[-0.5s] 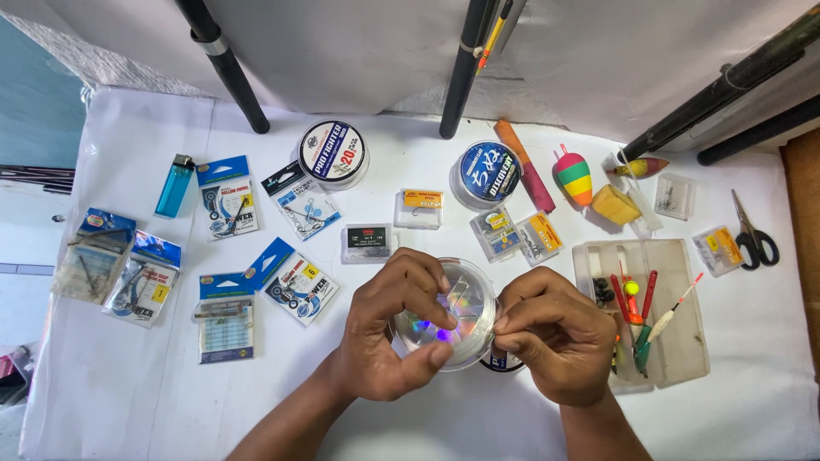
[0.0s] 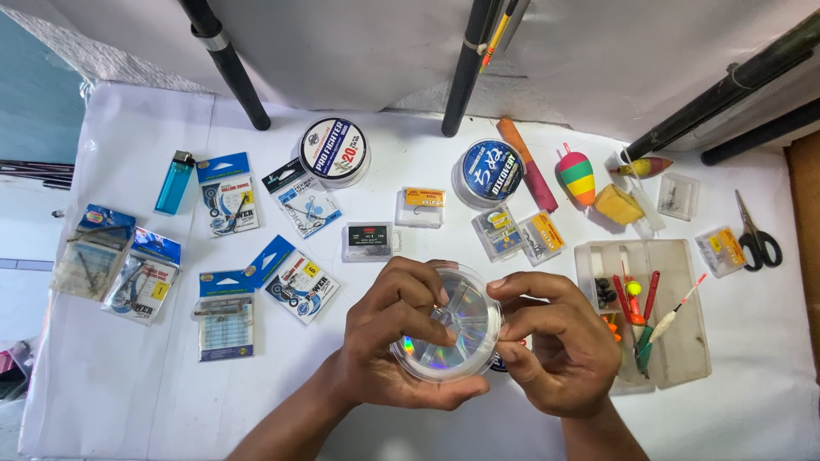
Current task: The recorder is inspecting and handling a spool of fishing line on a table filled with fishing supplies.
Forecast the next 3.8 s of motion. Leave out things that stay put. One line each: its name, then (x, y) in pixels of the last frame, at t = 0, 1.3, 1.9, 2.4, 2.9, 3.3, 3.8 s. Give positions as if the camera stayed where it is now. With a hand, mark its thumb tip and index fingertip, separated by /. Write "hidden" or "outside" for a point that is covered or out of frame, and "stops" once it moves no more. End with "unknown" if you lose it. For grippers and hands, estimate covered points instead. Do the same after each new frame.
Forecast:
clear fishing line spool with blue holographic label: (445, 321) (446, 325) (439, 331) (422, 298) (430, 294) (432, 295) (422, 264)
left hand: (480, 386)/(442, 343) (472, 382)/(442, 356) (467, 375)/(441, 361) (453, 344)/(428, 330) (463, 335)/(440, 325) (467, 338)/(445, 323) (380, 222)/(422, 224)
right hand: (500, 345)/(506, 334) (494, 344)/(512, 336) (488, 354)/(495, 346) (515, 298)/(513, 282) (492, 304)/(467, 278) (483, 303)/(474, 299) (471, 300)/(468, 243)

